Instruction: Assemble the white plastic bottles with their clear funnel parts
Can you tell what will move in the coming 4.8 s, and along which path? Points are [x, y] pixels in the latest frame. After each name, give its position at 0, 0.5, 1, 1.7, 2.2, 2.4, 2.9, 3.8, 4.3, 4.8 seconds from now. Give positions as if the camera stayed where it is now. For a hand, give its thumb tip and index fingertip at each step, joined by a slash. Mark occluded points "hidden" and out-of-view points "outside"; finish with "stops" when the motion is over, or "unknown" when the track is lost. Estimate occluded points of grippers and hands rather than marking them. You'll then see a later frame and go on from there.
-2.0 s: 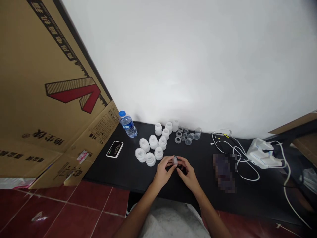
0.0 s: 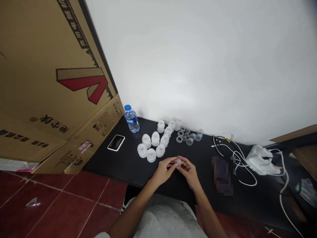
white plastic bottle: [178, 124] [178, 124] [178, 124] [184, 140] [185, 155] [184, 157] [182, 166] [187, 169] [187, 170] [186, 166]
left hand: [176, 164]/[178, 158] [176, 164]/[179, 161] [176, 163]/[178, 162] [173, 161]/[173, 166] [171, 158]/[172, 157] [171, 159]/[172, 157] [173, 160]/[173, 156] [179, 169]/[176, 161] stops
right hand: [177, 166]/[177, 157] [178, 167]/[177, 160] [178, 140]/[182, 127] [187, 138]/[188, 137] [184, 158]/[186, 152] [182, 161]/[188, 152] [182, 170]/[182, 158] [185, 171]/[187, 165] [184, 172]/[186, 166] [188, 165]/[187, 163]

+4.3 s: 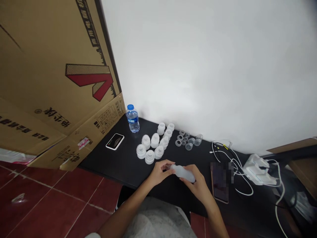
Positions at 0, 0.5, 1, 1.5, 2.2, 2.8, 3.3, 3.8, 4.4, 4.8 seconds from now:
white plastic bottle: [185, 174] [184, 170] [184, 170] [184, 171] [184, 169] [184, 170] [184, 168] [184, 167] [184, 169] [182, 176]
right hand: [182, 176]/[184, 171] [186, 169]/[185, 167] [189, 168]/[186, 163] [196, 165]/[189, 170] [186, 173]/[187, 168] [188, 169]/[187, 167] [189, 169]/[189, 160] [190, 168]/[189, 159] [190, 168]/[189, 162] [188, 177]/[183, 180]

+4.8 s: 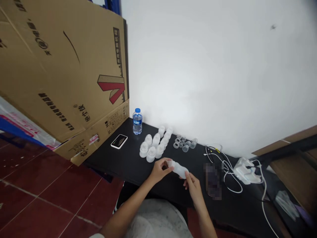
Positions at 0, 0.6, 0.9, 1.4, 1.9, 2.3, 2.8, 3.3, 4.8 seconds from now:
clear plastic collar ring: [171, 164] [167, 158] [171, 158] [175, 156] [175, 156] [175, 158] [176, 158] [179, 160] [179, 161]
clear funnel-shaped nipple: hidden [166, 154] [172, 153] [177, 153] [177, 153] [178, 155] [179, 155] [181, 159] [182, 160]
white plastic bottle: [180, 171] [170, 169] [169, 168] [169, 163] [169, 164] [169, 164] [170, 163] [171, 164] [172, 166]
clear plastic dome cap: [186, 148] [186, 148] [186, 148] [183, 154] [182, 154] [183, 154] [183, 155] [184, 155] [181, 160]
right hand: [185, 172]/[181, 178] [174, 178]/[172, 183] [184, 157]/[186, 153] [183, 154]/[183, 150] [182, 155]/[184, 151] [182, 156]/[182, 151] [182, 156]/[183, 152] [189, 153]/[187, 153] [183, 161]/[185, 161]

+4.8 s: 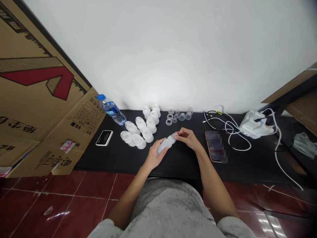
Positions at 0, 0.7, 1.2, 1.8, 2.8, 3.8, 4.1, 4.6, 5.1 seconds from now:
clear plastic collar ring: [172, 139] [173, 135] [174, 128] [164, 133] [148, 134] stops
clear funnel-shaped nipple: [175, 136] [176, 132] [176, 125] hidden hidden hidden hidden hidden hidden
white plastic bottle: [165, 146] [166, 143] [171, 138] [164, 138] [150, 139] stops
clear plastic dome cap: [175, 136] [176, 133] [176, 125] [165, 132] [147, 132] stops
clear plastic collar ring: [169, 122] [169, 122] [169, 122] [169, 122] [169, 122] [170, 127] [171, 129] [167, 126] [168, 126]
clear funnel-shaped nipple: [174, 120] [174, 120] [174, 120] [174, 120] [174, 120] [175, 121] [175, 122] [175, 128] [169, 131]
left hand: [167, 147]/[167, 139] [167, 146]/[166, 139] [170, 148]/[168, 139] [172, 155]/[168, 162] [172, 154]/[168, 160] [171, 134]/[173, 127] [173, 133]/[172, 132] [167, 126]/[166, 126] [165, 125]/[166, 123]
right hand: [175, 138]/[180, 137] [172, 137]/[171, 134] [170, 140]/[168, 130] [162, 143]/[164, 138] [164, 138]/[161, 133] [177, 123]/[174, 118] [177, 123]/[175, 123] [174, 129]/[173, 126] [169, 131]/[170, 134]

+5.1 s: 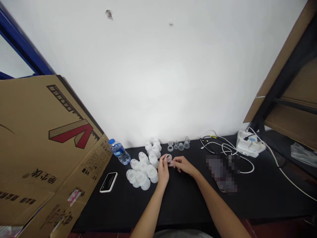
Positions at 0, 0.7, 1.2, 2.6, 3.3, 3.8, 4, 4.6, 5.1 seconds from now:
clear plastic collar ring: [169, 158] [170, 158] [169, 158] [175, 161] [174, 160] [174, 160] [170, 161] [174, 162] [177, 162]
white plastic bottle: [156, 151] [156, 151] [156, 151] [156, 151] [156, 151] [156, 151] [156, 151] [157, 152] [185, 149]
left hand: [166, 158]/[167, 155] [169, 159]/[169, 155] [167, 157]/[167, 155] [178, 170]/[178, 158] [175, 163]/[176, 159] [173, 162]/[176, 158] [170, 159]/[173, 158] [175, 165]/[178, 168] [175, 163]/[178, 158]
right hand: [170, 162]/[173, 167] [171, 158]/[174, 160] [173, 158]/[174, 158] [177, 160]/[176, 161] [176, 161]/[174, 160] [175, 162]/[171, 159] [175, 159]/[170, 157] [160, 152]/[157, 149] [188, 144]/[185, 145]

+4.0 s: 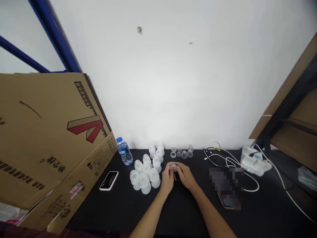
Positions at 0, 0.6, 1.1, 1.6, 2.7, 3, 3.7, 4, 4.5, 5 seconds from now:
clear plastic collar ring: [173, 167] [176, 169] [179, 170] [175, 165] [172, 165] [172, 164] [171, 162] [172, 163] [174, 165] [176, 169]
white plastic bottle: [159, 156] [159, 156] [188, 157] [186, 161] [182, 165] [181, 161] [180, 160] [181, 162] [183, 164] [184, 167]
left hand: [174, 166]/[176, 165] [178, 173]/[181, 176] [178, 170]/[181, 166] [172, 164]/[174, 161] [173, 164]/[172, 161] [172, 164]/[171, 161] [170, 163]/[170, 160] [172, 164]/[171, 160] [175, 165]/[174, 162] [181, 171]/[178, 166]
right hand: [178, 166]/[173, 163] [163, 157]/[161, 154] [193, 152]/[189, 154] [184, 157]/[181, 153] [179, 167]/[180, 162] [182, 161]/[183, 158] [182, 160]/[181, 155] [184, 157]/[183, 158] [182, 158]/[183, 159] unknown

